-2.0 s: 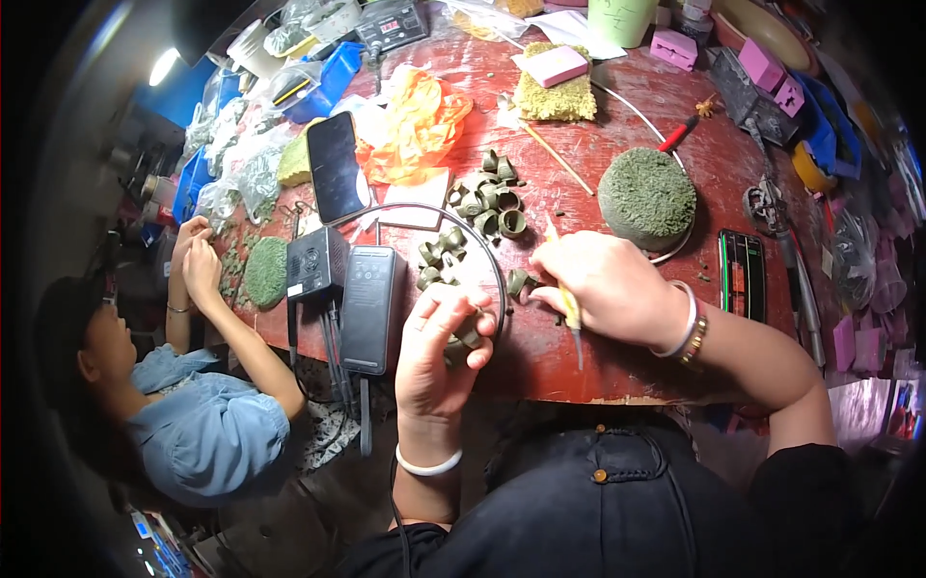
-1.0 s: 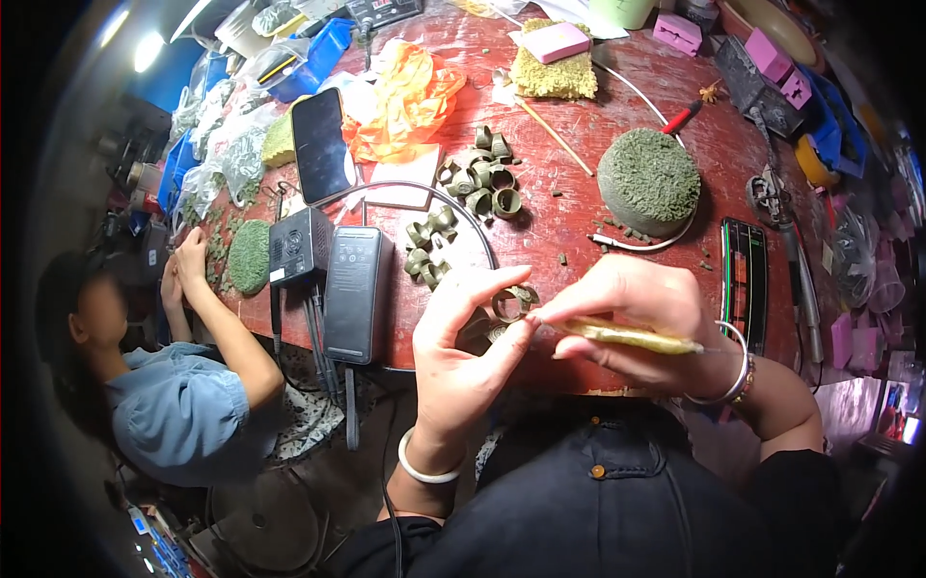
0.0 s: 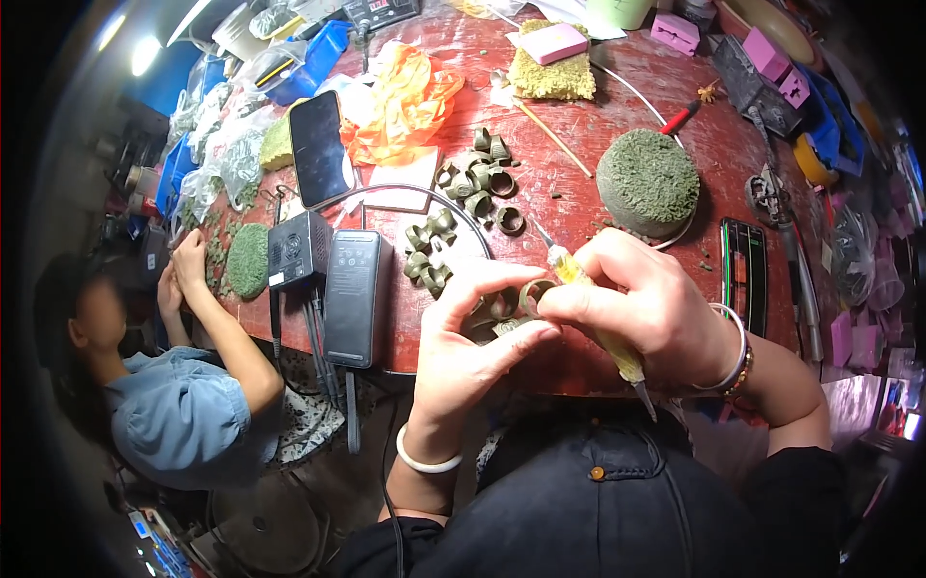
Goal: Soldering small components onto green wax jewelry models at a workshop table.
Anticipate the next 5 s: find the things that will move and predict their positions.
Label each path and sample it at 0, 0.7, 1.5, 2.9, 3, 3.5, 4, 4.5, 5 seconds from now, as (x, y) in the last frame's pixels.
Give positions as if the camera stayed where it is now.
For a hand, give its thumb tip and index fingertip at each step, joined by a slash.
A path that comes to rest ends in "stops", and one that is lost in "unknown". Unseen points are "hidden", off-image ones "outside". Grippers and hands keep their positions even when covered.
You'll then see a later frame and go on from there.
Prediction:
yellow-wrapped carving knife: (599, 318) (653, 359) (651, 352) (689, 254) (683, 261) (494, 278) (529, 266) (528, 234) (607, 227)
bunch of green wax rings: (492, 321) (512, 325) (526, 344) (494, 346) (482, 345) (476, 364) (443, 345) (546, 334) (550, 314)
green wax ring: (537, 298) (550, 296) (534, 303) (499, 315) (481, 311) hidden hidden hidden hidden
green wax ring: (509, 220) (509, 220) (509, 220) (509, 220) (509, 220) (509, 220) (509, 220) (508, 221) (584, 196)
left hand: (549, 331)/(531, 276) (542, 318)/(535, 279) (506, 302)/(538, 278) (486, 316)/(521, 293) (457, 309)/(496, 285) (459, 339)/(481, 333) (451, 308)/(457, 300) (551, 327)/(551, 306) (549, 336)/(581, 311)
right hand: (576, 325)/(562, 301) (589, 353)/(584, 311) (591, 345)/(593, 308) (624, 263)/(609, 248) (611, 269)/(603, 247) (501, 308)/(487, 281) (532, 284)/(523, 263) (516, 239)/(511, 200) (603, 219)/(591, 185)

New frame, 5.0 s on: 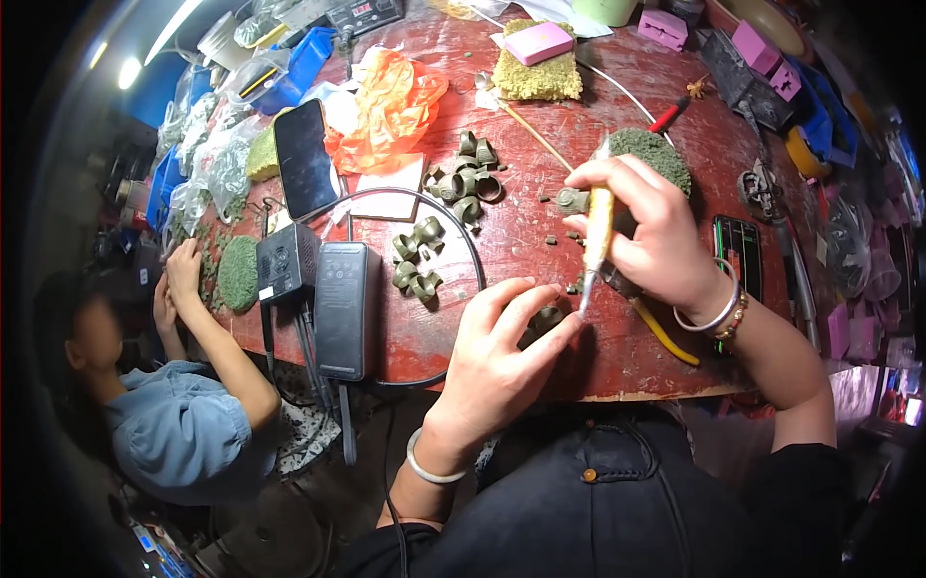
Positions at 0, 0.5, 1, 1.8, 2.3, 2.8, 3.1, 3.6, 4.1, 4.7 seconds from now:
yellow-wrapped carving knife: (598, 231) (610, 315) (687, 314) (661, 300) (684, 255) (716, 282) (788, 272) (781, 296) (713, 362) (702, 361)
soldering iron: (777, 227) (777, 227) (777, 227) (777, 227) (777, 227) (777, 227) (777, 219) (757, 239) (651, 336) (639, 338)
green wax ring: (573, 201) (569, 295) (511, 318) (539, 333) (506, 318) (512, 314) (514, 345) (517, 325) (528, 334) (528, 339)
left hand: (542, 342)/(573, 317) (545, 339)/(503, 257) (501, 335)/(506, 287) (538, 357)/(524, 305) (509, 347)/(493, 292) (517, 344)/(496, 297) (506, 375)/(478, 324) (511, 351)/(489, 309) (527, 359)/(505, 317) (534, 366)/(508, 319)
right hand: (593, 223)/(580, 189) (576, 315)/(574, 269) (652, 327)/(605, 268) (605, 315)/(591, 306) (630, 264)/(621, 249) (650, 275)/(634, 260) (768, 235)/(776, 232) (757, 255)/(770, 239) (659, 358)/(679, 327) (651, 361)/(670, 331)

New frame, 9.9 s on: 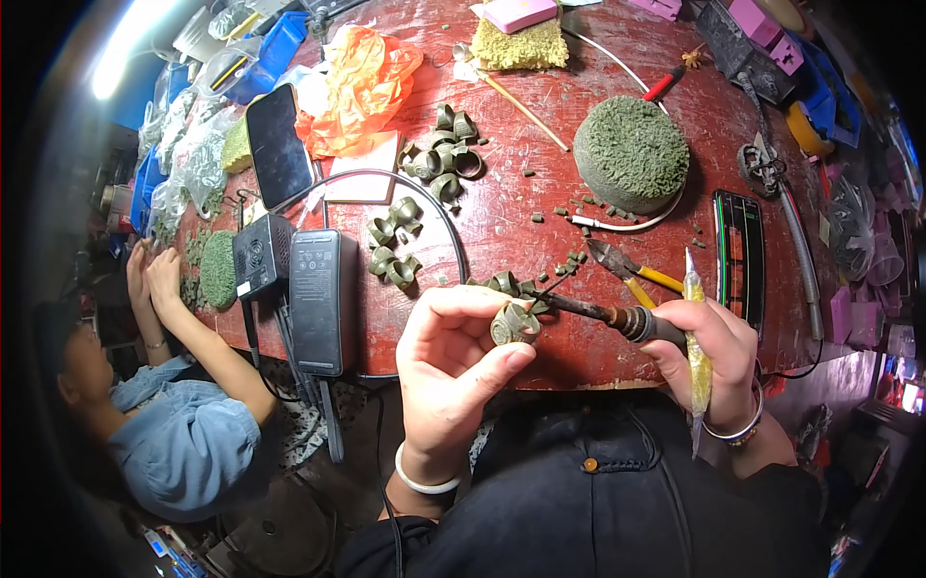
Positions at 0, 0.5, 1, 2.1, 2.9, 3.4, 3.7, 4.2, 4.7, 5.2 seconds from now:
yellow-wrapped carving knife: (698, 349) (698, 349) (707, 344) (713, 339) (690, 348) (687, 352) (687, 352) (690, 353) (718, 338) (794, 319)
soldering iron: (631, 323) (630, 323) (644, 310) (653, 299) (623, 322) (615, 326) (616, 326) (621, 326) (659, 300) (765, 235)
green wax ring: (514, 325) (513, 326) (516, 320) (488, 317) (500, 329) (502, 331) (503, 331) (500, 329) (472, 297) (537, 271)
left hand: (520, 352)/(488, 307) (522, 355)/(487, 307) (530, 349)/(495, 304) (447, 320)/(460, 298) (455, 320)/(483, 332) (457, 323)/(483, 332) (456, 323)/(485, 335) (458, 322)/(482, 333) (499, 317)/(471, 275) (507, 277)/(488, 230)

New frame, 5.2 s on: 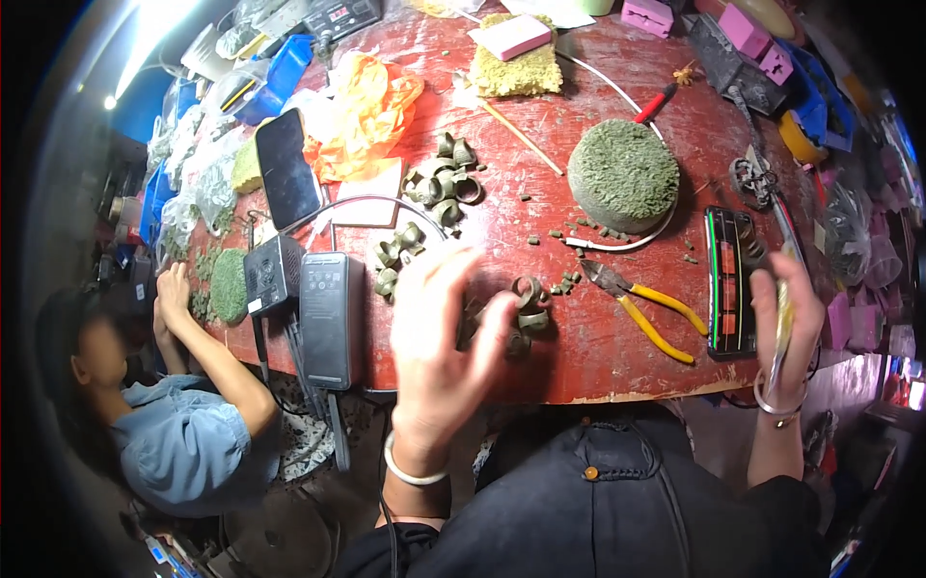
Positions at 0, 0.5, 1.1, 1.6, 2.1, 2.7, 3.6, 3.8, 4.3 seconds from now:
yellow-wrapped carving knife: (783, 325) (792, 262) (787, 269) (693, 304) (692, 308) (690, 306) (690, 308) (705, 305) (700, 325)
soldering iron: (750, 246) (777, 211) (775, 217) stops
green wax ring: (527, 292) (558, 278) stops
green wax ring: (447, 212) (450, 241) (443, 264) (433, 297) (438, 307) (442, 329) (456, 343) (465, 325) (447, 326)
left hand: (499, 298)/(479, 255) (444, 255)/(438, 222) (441, 253)/(436, 245) (427, 282)/(425, 267) (433, 300)/(427, 282) (440, 323)/(456, 280) (442, 340)/(464, 300) (468, 328)/(470, 298) (422, 342)/(439, 286)
right hand: (754, 273)/(770, 261) (781, 229)/(790, 222) (776, 241)/(788, 225) (671, 297)/(674, 268) (667, 297)/(675, 263) (667, 294)/(675, 263) (667, 292)/(675, 261) (675, 285)/(682, 254) (644, 312)/(650, 280)

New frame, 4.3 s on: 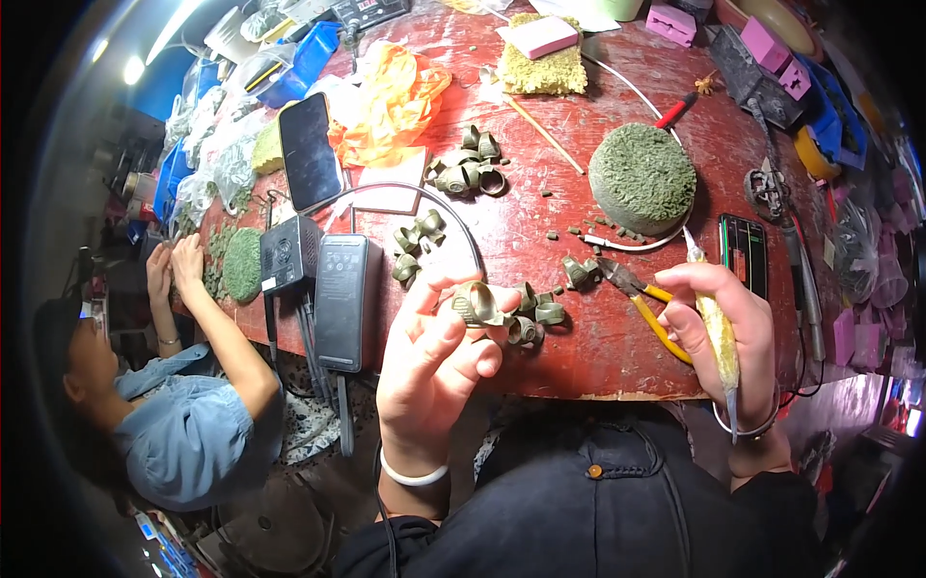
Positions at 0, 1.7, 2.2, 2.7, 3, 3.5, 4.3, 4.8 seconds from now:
yellow-wrapped carving knife: (715, 327) hidden (695, 344) (803, 272) (827, 283) (764, 358) (697, 351) (689, 351)
soldering iron: (786, 228) (786, 228) (786, 228) (787, 230) (794, 234) (669, 337) (595, 359) (591, 360)
green wax ring: (477, 305) (442, 240) (464, 260) (432, 308) (439, 306) (444, 343) (472, 375) (473, 376)
left hand: (447, 322)/(466, 270) (394, 262)/(443, 227) (418, 292)/(450, 259) (447, 333)/(415, 270) (441, 337)/(428, 270) (448, 371)/(420, 318) (482, 402)/(445, 339) (482, 404)/(445, 336)

